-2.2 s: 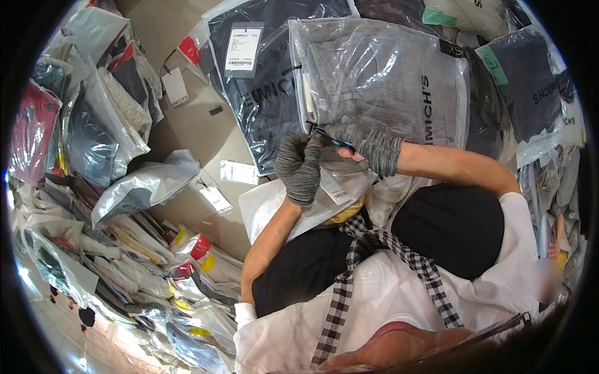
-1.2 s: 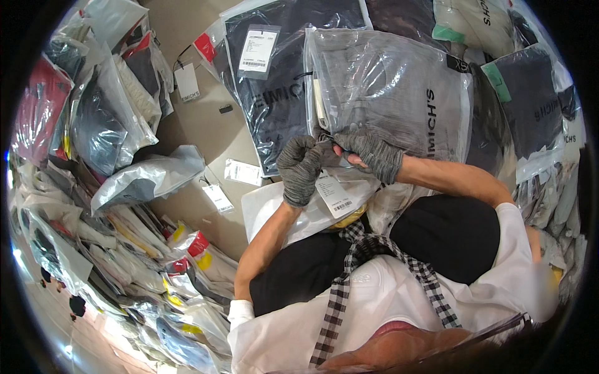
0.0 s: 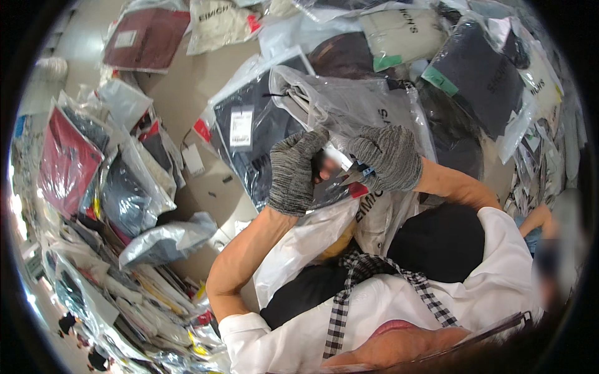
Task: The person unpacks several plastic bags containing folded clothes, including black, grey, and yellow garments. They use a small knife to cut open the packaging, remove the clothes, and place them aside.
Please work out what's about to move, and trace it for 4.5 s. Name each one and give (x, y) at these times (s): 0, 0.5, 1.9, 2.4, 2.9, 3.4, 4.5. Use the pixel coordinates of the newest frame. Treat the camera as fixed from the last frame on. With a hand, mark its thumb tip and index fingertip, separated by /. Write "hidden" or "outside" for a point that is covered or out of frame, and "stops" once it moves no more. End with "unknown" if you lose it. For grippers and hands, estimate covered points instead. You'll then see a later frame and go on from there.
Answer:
light grey garment in clear bag: (356, 112) (418, 107) (400, 74) (448, 50) (493, 31) hidden hidden
navy-black garment in clear bag with red sticker: (262, 136) (262, 136) (286, 141) (285, 141) (295, 139) (403, 142) (361, 137)
small blue-handled snips: (360, 170) hidden hidden hidden (353, 99) hidden (286, 92)
white hang tag with translucent sleeve: (241, 128) (241, 128) (242, 129) (240, 121) (232, 120) (392, 165) (366, 165)
left hand: (323, 135)/(326, 150) (353, 136)/(368, 122) (239, 157)/(231, 168) (251, 129)/(253, 127) (245, 124)/(253, 119) (303, 126)/(291, 113) (282, 114)/(281, 113)
right hand: (355, 170)/(350, 150) (379, 156)/(379, 132) (473, 70)/(471, 57) (368, 114)/(370, 111) (349, 117)/(353, 111) (361, 79)/(360, 76) (278, 106)/(286, 93)

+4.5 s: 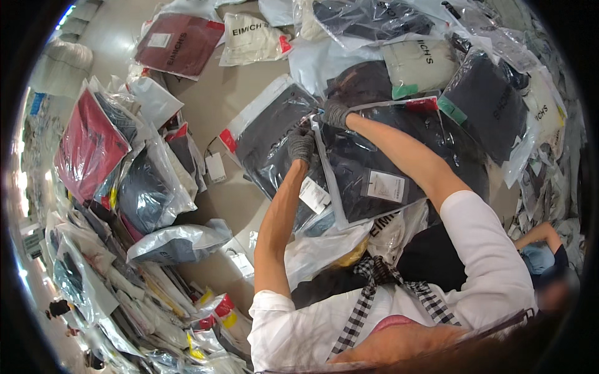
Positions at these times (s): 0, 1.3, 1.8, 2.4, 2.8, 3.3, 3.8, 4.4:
navy-black garment in clear bag with red sticker: (384, 159) (385, 153) (389, 146) (404, 144) (393, 144) (384, 145) (381, 143) (378, 143)
small blue-handled snips: (318, 111) (351, 152) (354, 167) (357, 186) (359, 198) hidden hidden (359, 175)
white hang tag with translucent sleeve: (386, 186) (387, 180) (389, 182) (336, 150) (311, 162) (294, 175) (323, 186) (351, 206)
left hand: (312, 131)/(311, 130) (334, 195)/(330, 187) (337, 182)/(336, 178) (337, 163)/(333, 159) (302, 168)/(308, 160) (292, 168)/(296, 171) (319, 185)/(326, 189) (337, 179)/(336, 178)
right hand: (310, 123)/(317, 112) (341, 154)/(340, 150) (342, 166)/(341, 165) (388, 184)/(387, 178) (367, 194)/(356, 185) (351, 172)/(354, 189) (338, 170)/(349, 185) (338, 166)/(348, 181)

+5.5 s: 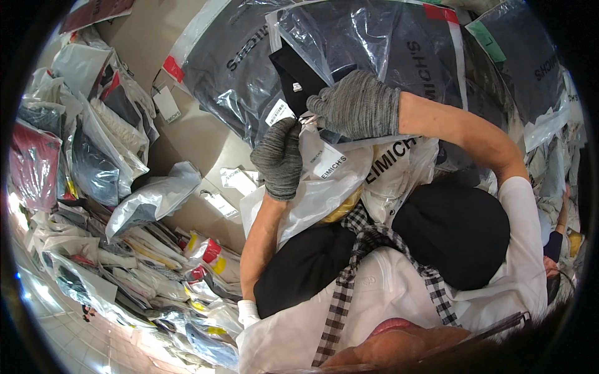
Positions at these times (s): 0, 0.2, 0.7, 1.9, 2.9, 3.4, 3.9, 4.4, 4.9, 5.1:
navy-black garment in clear bag with red sticker: (376, 61) (378, 59) (375, 58) (380, 63) (411, 66) (377, 82) hidden hidden hidden hidden
charcoal garment in clear bag with red sticker: (232, 65) (232, 65) (232, 65) (232, 65) (232, 65) (244, 60) (268, 69) (342, 98) (386, 107) (384, 102)
small blue-handled snips: hidden hidden hidden hidden hidden hidden hidden hidden (331, 34) (299, 60)
white hang tag with translucent sleeve: (326, 161) (326, 161) (317, 164) (185, 150) stops
white hang tag with black cord: (279, 113) (279, 113) (279, 113) (279, 113) (279, 113) (290, 118) (285, 120) (314, 118) (359, 116) (361, 114)
left hand: (295, 128)/(291, 122) (298, 127)/(294, 121) (289, 125)/(286, 120) (321, 66)/(323, 68) (271, 57)/(268, 44) (245, 119)/(232, 122) (232, 113)/(231, 112) (313, 73)/(319, 30) (284, 82)/(287, 80) (283, 96)/(288, 94)
right hand: (327, 120)/(324, 104) (322, 122)/(325, 110) (323, 122)/(318, 111) (357, 158)/(358, 137) (413, 156)/(411, 150) (391, 39)/(396, 28) (541, 67)/(543, 55) (563, 115)/(540, 58) (317, 45)/(316, 34) (297, 73)/(298, 61)

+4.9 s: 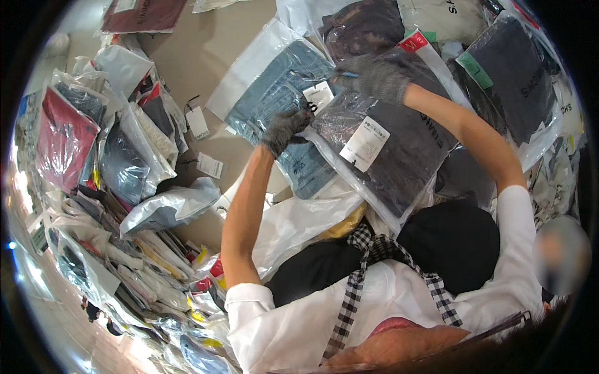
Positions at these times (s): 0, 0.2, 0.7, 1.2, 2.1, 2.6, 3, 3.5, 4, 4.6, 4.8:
charcoal garment in clear bag with red sticker: (388, 136) (388, 132) (388, 129) (398, 118) (417, 112) (419, 108) (427, 106) (462, 97) (452, 98) (436, 89) (457, 92)
small blue-handled snips: (344, 74) (319, 95) (296, 99) (305, 60) (376, 113) (359, 116) (408, 117) (435, 110) hidden hidden hidden
white hang tag with black cord: (365, 143) (369, 144) (367, 139) (358, 113) (324, 119) (298, 125) (366, 174) (396, 167) stops
left hand: (305, 113)/(307, 112) (303, 126)/(307, 124) (304, 118)/(307, 125) (353, 184)/(346, 188) (354, 123)/(351, 115) (305, 128)/(307, 121) (364, 172)/(371, 153) (401, 114)/(400, 117) (431, 85)/(425, 85) (408, 120)/(409, 113) (405, 128)/(397, 121)
right hand: (333, 82)/(333, 73) (316, 106)/(317, 95) (299, 115)/(293, 101) (298, 67)/(303, 59) (362, 120)/(360, 113) (360, 134)/(368, 115) (401, 121)/(401, 104) (422, 117)/(418, 108) (442, 94)/(437, 86) (418, 124)/(412, 113) (428, 129)/(423, 126)

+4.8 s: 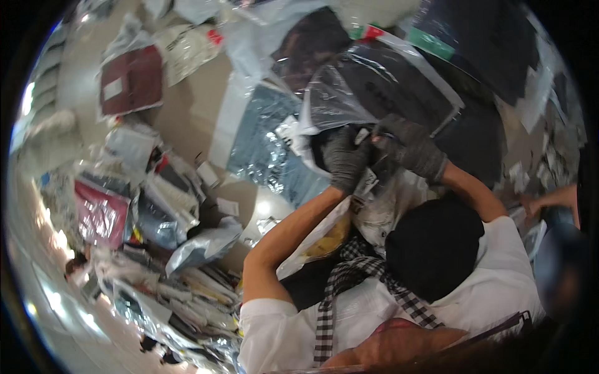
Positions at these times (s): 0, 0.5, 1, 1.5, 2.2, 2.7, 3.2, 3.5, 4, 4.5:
charcoal garment in clear bag with red sticker: (379, 98) (378, 104) (375, 105) (373, 107) (367, 111) (367, 108) (367, 111) (359, 114) (357, 124) (355, 113)
small blue-handled snips: hidden (371, 164) (371, 142) (367, 138) (356, 145) (349, 162) (342, 161) (336, 166) hidden hidden
white hang tag with black cord: (366, 182) (365, 193) hidden hidden hidden (352, 202) (351, 203) (349, 207) (205, 160) (205, 160)
left hand: (371, 137)/(364, 133) (368, 148)/(359, 140) (366, 151)/(360, 148) (367, 151)/(364, 151) (353, 157)/(348, 155) (341, 171)/(337, 168) (340, 172)/(338, 168) (336, 179)/(333, 177) (332, 211)/(341, 204) (342, 186)/(342, 180)
right hand: (381, 138)/(381, 134) (378, 160)/(382, 176) (379, 144)/(381, 153) (373, 136)/(377, 156) (363, 146)/(374, 161) (353, 161)/(362, 177) (345, 161)/(350, 176) (339, 163)/(345, 178) (360, 167)/(369, 174) (369, 195)/(359, 190)

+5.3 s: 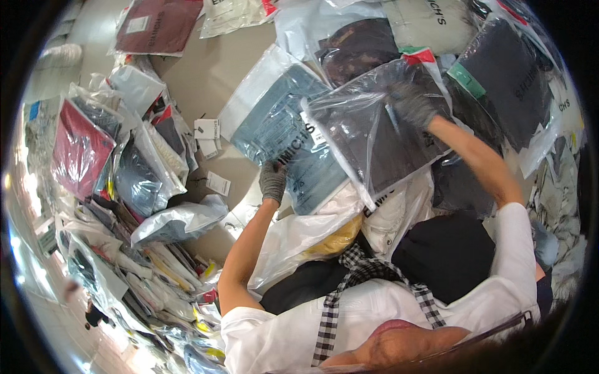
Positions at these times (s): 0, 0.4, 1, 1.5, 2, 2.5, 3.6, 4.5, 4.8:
charcoal garment in clear bag with red sticker: (379, 126) (515, 33) hidden hidden hidden hidden hidden hidden hidden
blue jeans in clear bag with yellow sticker: (285, 131) (309, 134) (311, 138) (382, 142) (379, 142) (386, 132) (405, 123) (406, 121) (386, 117)
small blue-handled snips: hidden hidden hidden (372, 72) (289, 90) (318, 66) (359, 175) (383, 139) (433, 112)
white hang tag with black cord: hidden (324, 122) (326, 111) (400, 101) (401, 93) (399, 93) (410, 94) (371, 207) (314, 168)
left hand: (280, 166)/(276, 166) (278, 169)/(278, 176) (295, 164)/(302, 161) (301, 134)/(298, 133) (294, 107)/(296, 111) (346, 213)/(341, 214) (376, 131)/(376, 120) (367, 204)/(374, 198) (330, 177)/(329, 175)
right hand: (388, 94)/(392, 84) (478, 59)/(482, 53) (382, 97)/(379, 85) (371, 77)/(366, 66) (288, 105)/(292, 97) (307, 81)/(315, 68) (340, 178)/(347, 165) (376, 140)/(378, 132) (426, 114)/(427, 102)

